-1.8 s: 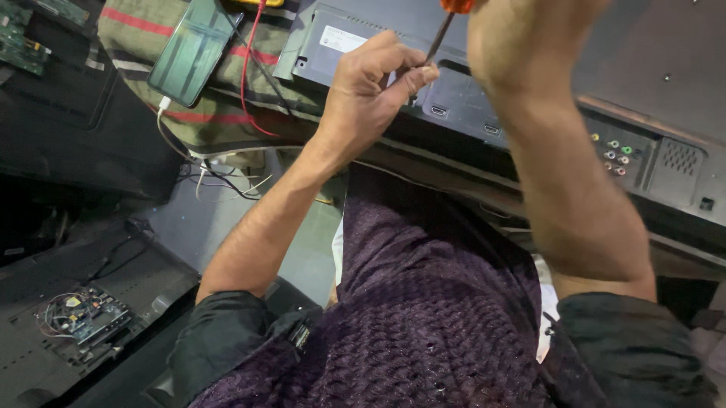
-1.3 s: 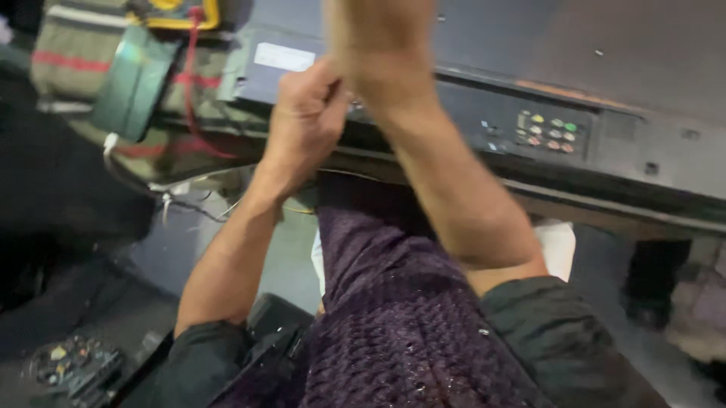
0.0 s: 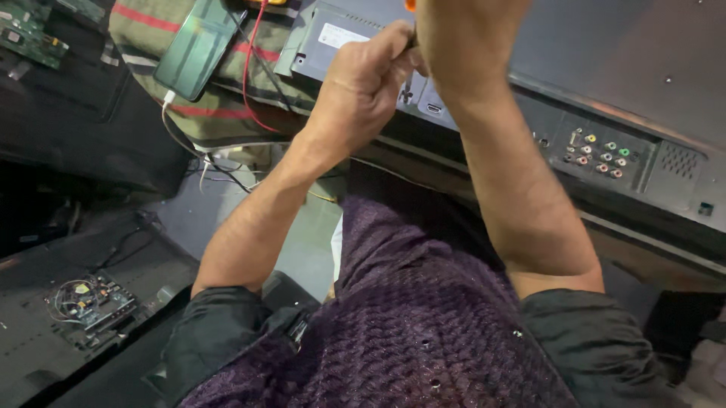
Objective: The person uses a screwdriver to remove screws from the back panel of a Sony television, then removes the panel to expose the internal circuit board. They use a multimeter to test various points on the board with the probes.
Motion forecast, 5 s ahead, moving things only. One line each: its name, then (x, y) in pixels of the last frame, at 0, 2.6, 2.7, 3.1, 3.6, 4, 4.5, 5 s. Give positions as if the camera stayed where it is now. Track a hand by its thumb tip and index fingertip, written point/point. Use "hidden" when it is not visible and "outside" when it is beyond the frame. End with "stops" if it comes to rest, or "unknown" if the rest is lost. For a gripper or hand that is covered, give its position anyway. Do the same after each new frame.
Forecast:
screwdriver with orange handle: (412, 14) hidden hidden hidden (407, 33) (409, 45) (420, 50) (420, 63)
left hand: (418, 52)/(416, 54) (427, 44)/(418, 48) (429, 49)/(410, 50) (429, 47)/(416, 51) (427, 56)/(411, 51) (423, 69)/(428, 42) (417, 74)/(414, 61) (407, 89)/(405, 69)

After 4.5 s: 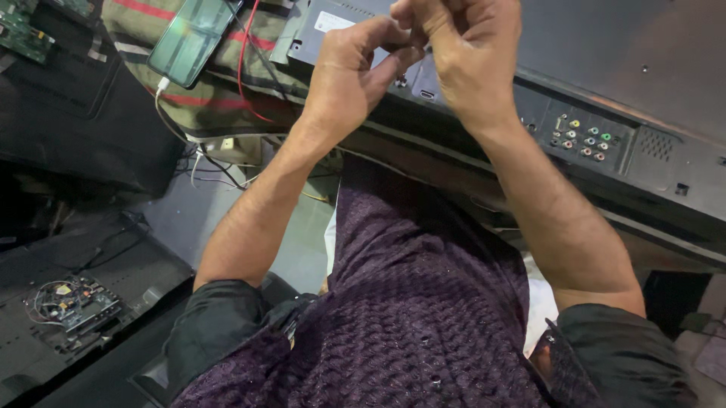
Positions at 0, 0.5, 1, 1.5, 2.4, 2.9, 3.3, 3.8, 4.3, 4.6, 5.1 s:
screwdriver with orange handle: (417, 25) (417, 38) (519, 24) outside (725, 86) (719, 86) (719, 90) (725, 84) outside (697, 95) (705, 88)
left hand: (413, 55)/(410, 42) (403, 70)/(402, 50) (475, 82)/(471, 70) (549, 42)/(555, 57) (628, 129)/(619, 127) (626, 134)/(629, 123) (626, 137)/(627, 127) (612, 137)/(608, 128) (622, 132)/(613, 125) (627, 138)/(607, 126) (644, 124)/(635, 115)
right hand: outside/(409, 6) outside outside/(535, 10) outside (713, 84)/(699, 86) (702, 89)/(690, 85) outside outside outside outside outside

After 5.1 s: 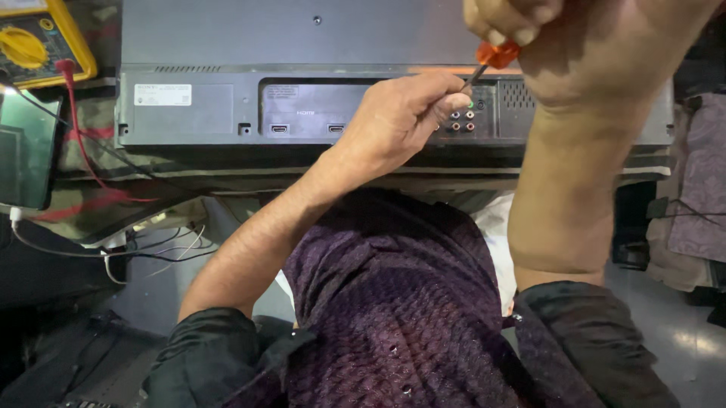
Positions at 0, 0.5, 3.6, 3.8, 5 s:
screwdriver with orange handle: (495, 56) (490, 51) (481, 51) (482, 73) (505, 44)
left hand: (467, 102)/(462, 91) (472, 101)/(473, 82) (489, 99)/(454, 102) (486, 96)/(465, 95) (456, 125)/(438, 115)
right hand: outside/(533, 8) outside outside/(514, 35) (494, 32)/(498, 65) (489, 56)/(487, 44)

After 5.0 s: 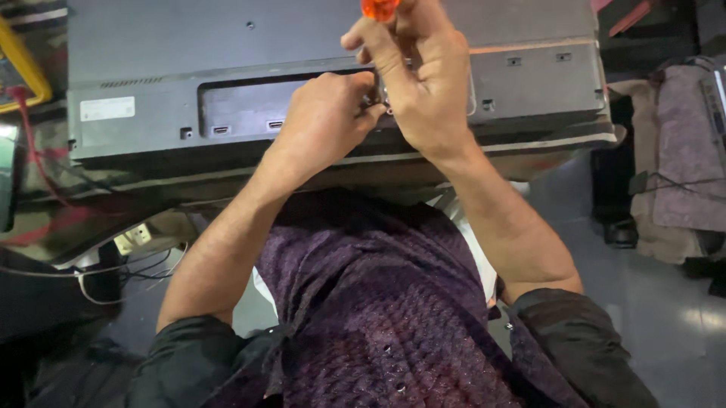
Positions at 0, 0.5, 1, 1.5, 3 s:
screwdriver with orange handle: (380, 16) (479, 14) (591, 14) (580, 21) (564, 28)
left hand: (383, 108)/(367, 100) (394, 101)/(380, 93) (430, 42)/(428, 67) (516, 86)/(517, 76) (520, 91)/(513, 85)
right hand: (365, 28)/(366, 18) outside outside outside outside

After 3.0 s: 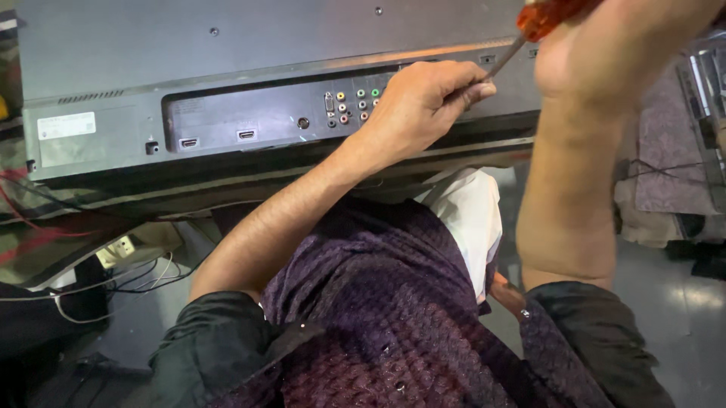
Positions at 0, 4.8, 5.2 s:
screwdriver with orange handle: (533, 25) (516, 31) (532, 27)
left hand: (490, 93)/(483, 87) (510, 77)/(481, 74) (502, 83)/(491, 75)
right hand: outside outside/(536, 19) (496, 28)/(518, 31)

